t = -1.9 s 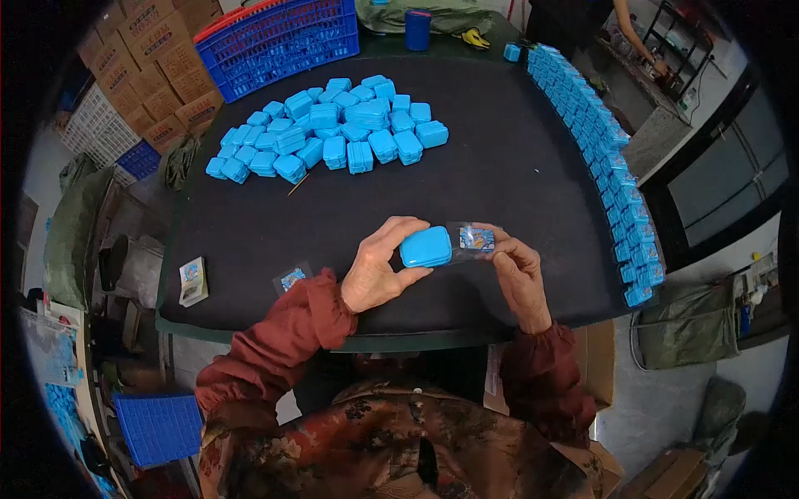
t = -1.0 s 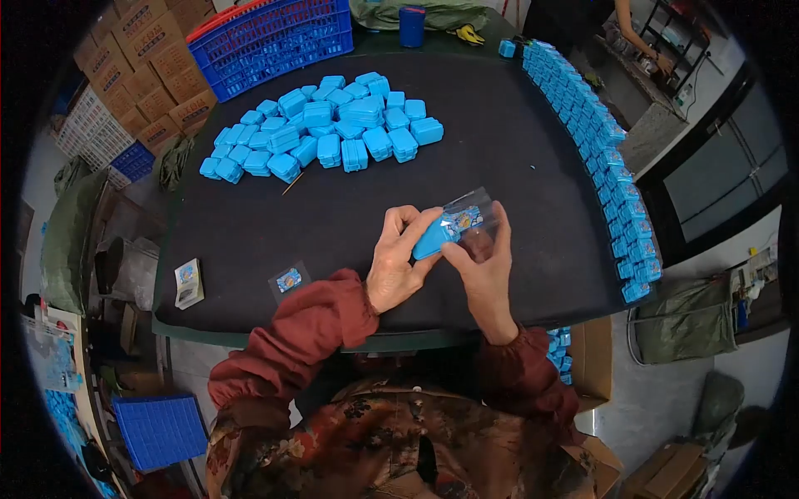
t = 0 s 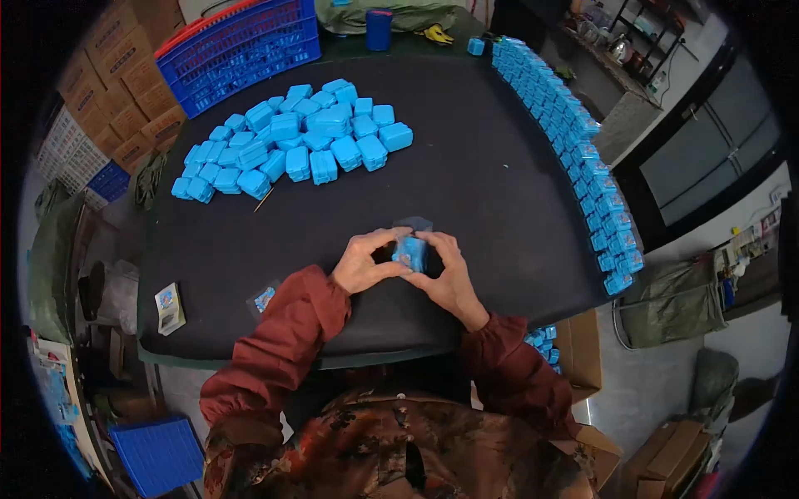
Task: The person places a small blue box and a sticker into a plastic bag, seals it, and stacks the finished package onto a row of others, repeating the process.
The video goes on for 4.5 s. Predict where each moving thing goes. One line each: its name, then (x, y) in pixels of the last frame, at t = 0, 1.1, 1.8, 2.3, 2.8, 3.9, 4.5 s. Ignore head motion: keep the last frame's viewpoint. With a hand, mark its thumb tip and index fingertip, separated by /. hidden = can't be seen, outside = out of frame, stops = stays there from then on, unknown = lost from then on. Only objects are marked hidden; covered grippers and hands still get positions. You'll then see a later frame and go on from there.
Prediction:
small blue box stack: (411, 253) (416, 282) (409, 269) (404, 264) (402, 264) (414, 296) (429, 278)
clear plastic bag with sticker: (412, 243) (417, 254) (394, 247) (404, 258) (404, 263) (414, 290) (431, 272)
left hand: (406, 271)/(410, 232) (426, 276)/(426, 270) (413, 271)/(411, 252) (401, 292)/(400, 250) (403, 287)/(405, 245) (433, 296)/(423, 261) (435, 279)/(431, 256)
right hand: (408, 274)/(419, 236) (413, 306)/(442, 226) (420, 307)/(429, 270) (424, 300)/(430, 258) (419, 301)/(419, 262) (411, 314)/(430, 249) (423, 299)/(435, 251)

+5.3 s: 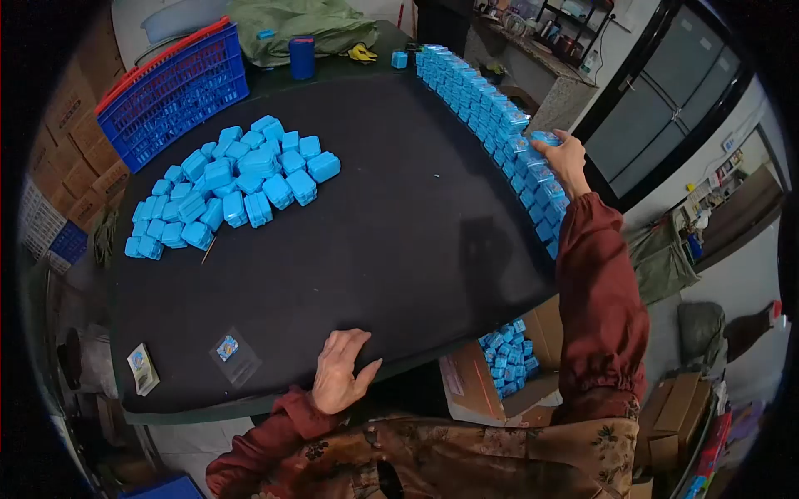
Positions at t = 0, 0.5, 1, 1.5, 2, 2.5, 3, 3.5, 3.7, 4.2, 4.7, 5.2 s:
small blue box stack: (544, 140) (522, 125) (522, 129) (522, 129) (522, 129) (522, 129) hidden hidden hidden hidden hidden hidden
clear plastic bag with sticker: (546, 138) (523, 124) (523, 128) (523, 128) (523, 128) (523, 128) hidden hidden hidden hidden hidden hidden
clear plastic bag with sticker: (233, 357) (233, 357) (233, 357) (233, 357) (233, 357) (233, 357) (234, 357) (234, 357) (224, 356) (215, 366) (221, 381) (218, 373)
left hand: (376, 362)/(368, 335) (373, 353)/(366, 329) (373, 343)/(366, 296) (479, 119)/(472, 132) (522, 118)/(486, 141) (520, 141)/(487, 165) (309, 119)/(320, 116) (230, 351)/(221, 348) (224, 352)/(218, 355) (208, 368)/(223, 364) (213, 380)/(226, 389) (190, 385)/(194, 366)
right hand: (532, 143)/(552, 134) (510, 134)/(537, 118) (518, 98)/(552, 110) (569, 104)/(556, 120) (542, 110)/(520, 125) (586, 118)/(570, 134) (468, 152)/(451, 156) (274, 355)/(263, 342) (252, 342)/(246, 319) (227, 360)/(235, 361) (228, 361)/(231, 363) (233, 353)/(233, 349)

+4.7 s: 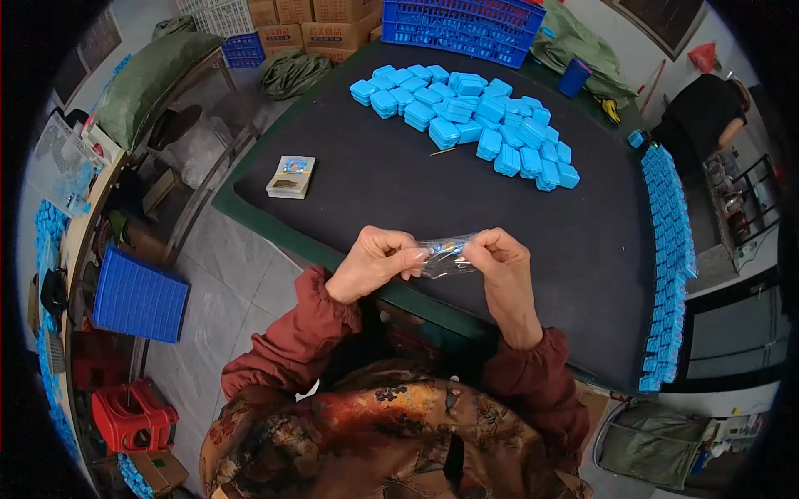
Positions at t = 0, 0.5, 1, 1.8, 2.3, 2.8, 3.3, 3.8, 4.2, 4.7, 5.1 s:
clear plastic bag with sticker: (444, 254) (458, 247) (451, 247) (487, 260) (541, 244) (531, 226) (538, 236) (536, 251) (540, 249) (541, 246) (524, 246)
small blue box stack: (458, 110) (458, 110) (458, 110) (458, 110) (469, 105) (498, 202) (501, 227) (505, 238) (513, 234) (504, 230) (487, 230)
left hand: (420, 246)/(419, 263) (416, 233)/(423, 221) (419, 245)/(418, 254) (438, 214)/(455, 206) (463, 116)/(465, 91) (484, 226)/(491, 185) (478, 248)/(493, 210) (479, 259)/(493, 224) (486, 256)/(492, 216) (479, 254)/(482, 216) (490, 265)/(490, 239)
right hand: (468, 246)/(468, 249) (486, 244)/(484, 241) (487, 246)/(486, 244) (505, 272)/(494, 271) (567, 259)/(553, 255) (560, 243)/(544, 237) (562, 253)/(543, 254) (557, 265)/(540, 255) (559, 255)/(538, 251) (562, 257)/(546, 247) (536, 258)/(522, 249)

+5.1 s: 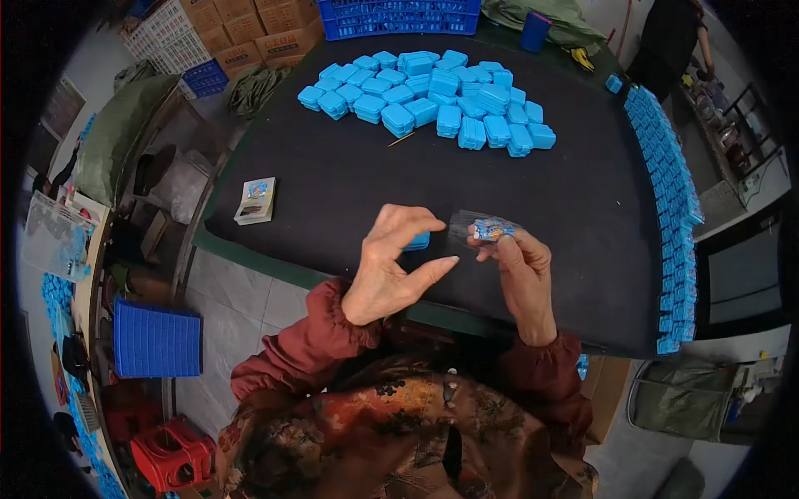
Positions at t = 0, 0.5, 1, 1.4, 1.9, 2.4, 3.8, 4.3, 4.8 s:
clear plastic bag with sticker: (483, 231) (460, 246) (479, 242) (468, 239) (469, 242) (474, 249) (468, 243) (461, 259) (464, 260)
small blue box stack: (416, 238) (416, 238) (407, 234) (413, 230) (420, 244) (426, 251) (414, 244) stops
left hand: (449, 259)/(443, 231) (440, 262)/(444, 253) (404, 244)/(404, 216) (416, 250)/(410, 212) (421, 265)/(418, 225) (426, 269)/(422, 233) (416, 250)/(407, 219) (442, 277)/(444, 271) (425, 277)/(422, 255)
right hand: (503, 240)/(486, 234) (473, 279)/(474, 264) (509, 256)/(502, 254) (496, 251)/(486, 252) (499, 256)/(489, 257) (499, 263)/(490, 265) (491, 264)/(482, 263) (466, 291)/(474, 277) (484, 282)/(481, 279)

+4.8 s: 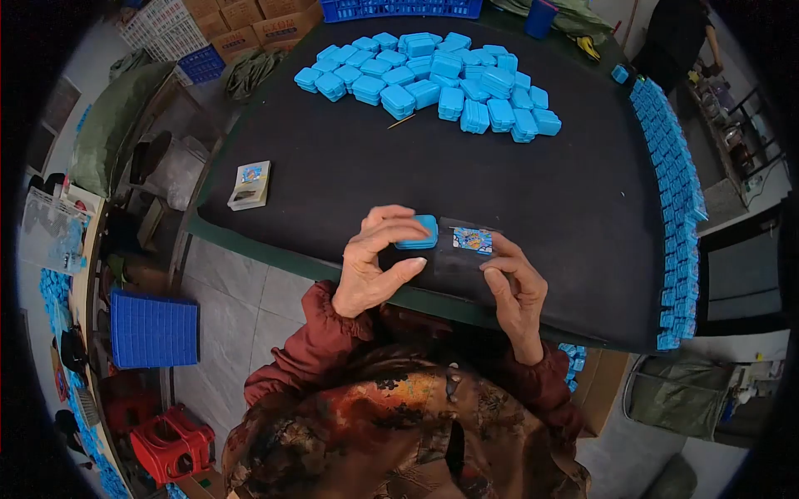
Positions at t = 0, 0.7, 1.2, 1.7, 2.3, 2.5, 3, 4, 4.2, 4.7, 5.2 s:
clear plastic bag with sticker: (467, 248) (468, 239) (477, 243) (480, 248) (483, 256) (479, 251) (470, 249) (493, 234) stops
small blue box stack: (417, 232) (410, 232) (422, 245) (429, 252) (436, 254) (437, 254) (444, 253) (443, 228) (445, 234) (450, 246) (455, 243)
left hand: (426, 266)/(423, 242) (401, 252)/(397, 215) (414, 267)/(410, 226) (418, 278)/(415, 237) (425, 280)/(424, 243) (427, 277)/(425, 242) (433, 279)/(434, 239) (437, 255)/(429, 214) (439, 260)/(432, 219) (441, 273)/(438, 230) (444, 268)/(442, 228)
right hand: (487, 272)/(484, 268) (493, 256)/(488, 256) (499, 261)/(493, 262) (505, 266)/(496, 261) (501, 267)/(492, 267) (507, 259)/(491, 267) (488, 267)/(479, 267) (522, 234)/(507, 234) (526, 237)/(512, 234) (528, 238)/(512, 238) (515, 241)/(506, 242)

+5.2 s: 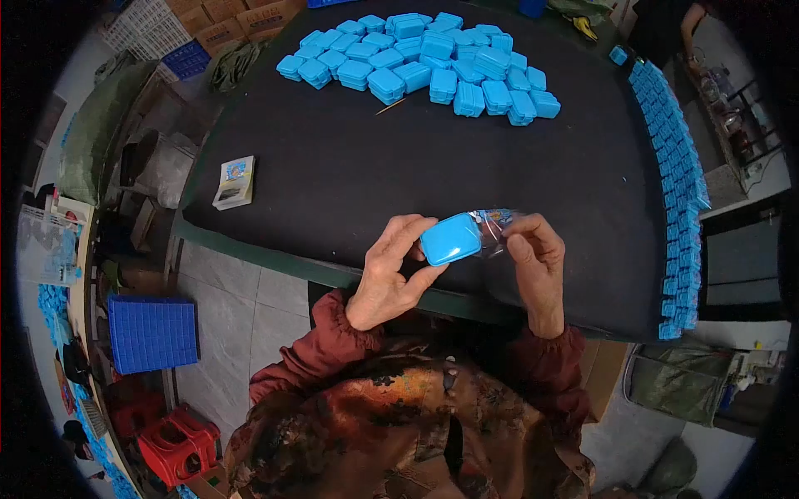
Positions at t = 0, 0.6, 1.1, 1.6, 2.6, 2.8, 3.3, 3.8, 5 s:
clear plastic bag with sticker: (494, 232) (502, 234) (502, 235) (501, 233) (476, 257) (475, 253) (475, 237) (477, 239) (444, 217)
small blue box stack: (451, 238) (454, 247) (456, 247) (458, 245) (425, 225) (425, 225) (421, 223) (424, 238) (439, 229)
left hand: (440, 265)/(437, 222) (443, 271)/(442, 228) (448, 268)/(444, 228) (451, 261)/(447, 227) (444, 288)/(439, 284) (437, 287)/(430, 282) (413, 245)/(408, 207) (408, 254)/(408, 216) (431, 233)/(424, 172)
right hand: (516, 236)/(506, 236) (518, 235)/(514, 235) (516, 240)/(514, 241) (507, 246)/(510, 241) (486, 288)/(485, 280) (492, 283)/(490, 276) (499, 262)/(494, 257) (501, 266)/(495, 258) (440, 246)/(475, 182)

